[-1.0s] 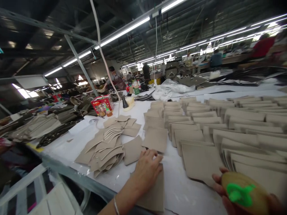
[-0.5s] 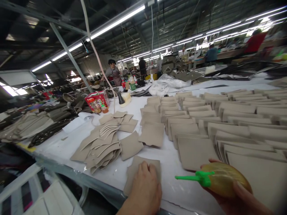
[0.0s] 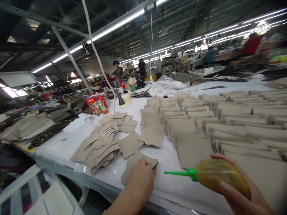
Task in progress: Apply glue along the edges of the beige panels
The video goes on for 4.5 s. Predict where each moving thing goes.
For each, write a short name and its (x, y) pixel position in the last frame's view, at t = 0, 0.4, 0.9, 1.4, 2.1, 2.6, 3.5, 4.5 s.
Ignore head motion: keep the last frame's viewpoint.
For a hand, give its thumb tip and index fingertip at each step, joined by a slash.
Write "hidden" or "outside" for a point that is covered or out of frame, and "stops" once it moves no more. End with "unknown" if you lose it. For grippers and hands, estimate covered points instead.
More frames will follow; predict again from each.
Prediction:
glue bottle with green nozzle: (219, 177) (191, 168) (182, 166) (185, 166) (187, 173) (187, 180) (187, 184) (187, 183)
left hand: (150, 171)/(152, 172) (152, 165)/(159, 162) (152, 168)/(157, 164) (152, 168)/(157, 163) (150, 168)/(158, 162) (150, 168)/(156, 160) stops
right hand: (217, 177)/(215, 157) (185, 173)/(188, 153) (176, 169)/(176, 153) (180, 168)/(182, 154) (181, 176)/(184, 160) (180, 185)/(182, 168) (180, 188)/(183, 170) (181, 183)/(184, 165)

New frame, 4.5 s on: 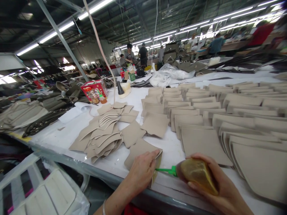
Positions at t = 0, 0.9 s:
glue bottle with green nozzle: (196, 174) (199, 160)
right hand: (190, 174)/(193, 157) (193, 163)/(197, 149)

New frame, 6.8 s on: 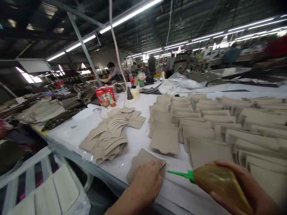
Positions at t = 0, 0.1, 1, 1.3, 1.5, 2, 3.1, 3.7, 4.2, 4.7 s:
glue bottle with green nozzle: hidden (209, 181) (204, 174) (203, 181) (203, 178) (203, 184) (201, 198) (205, 182) (205, 172) (204, 179)

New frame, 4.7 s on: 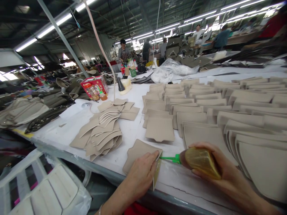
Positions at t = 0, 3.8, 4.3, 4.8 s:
beige panel: (141, 160) (159, 130) stops
beige panel: (130, 114) (135, 177) (130, 168) (131, 166)
left hand: (156, 161)/(162, 153) (142, 154)/(146, 158) (148, 173)/(145, 161) (140, 165)/(148, 152)

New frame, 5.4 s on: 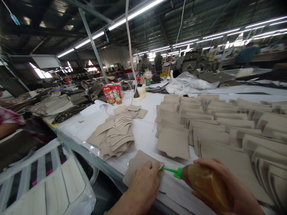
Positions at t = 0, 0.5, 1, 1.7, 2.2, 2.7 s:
glue bottle with green nozzle: (204, 184) (200, 177) (200, 176) (202, 199) (203, 202) (204, 206)
right hand: (194, 187)/(197, 164) (193, 178)/(194, 161) (194, 178)/(196, 161) (196, 194)/(196, 174) unknown

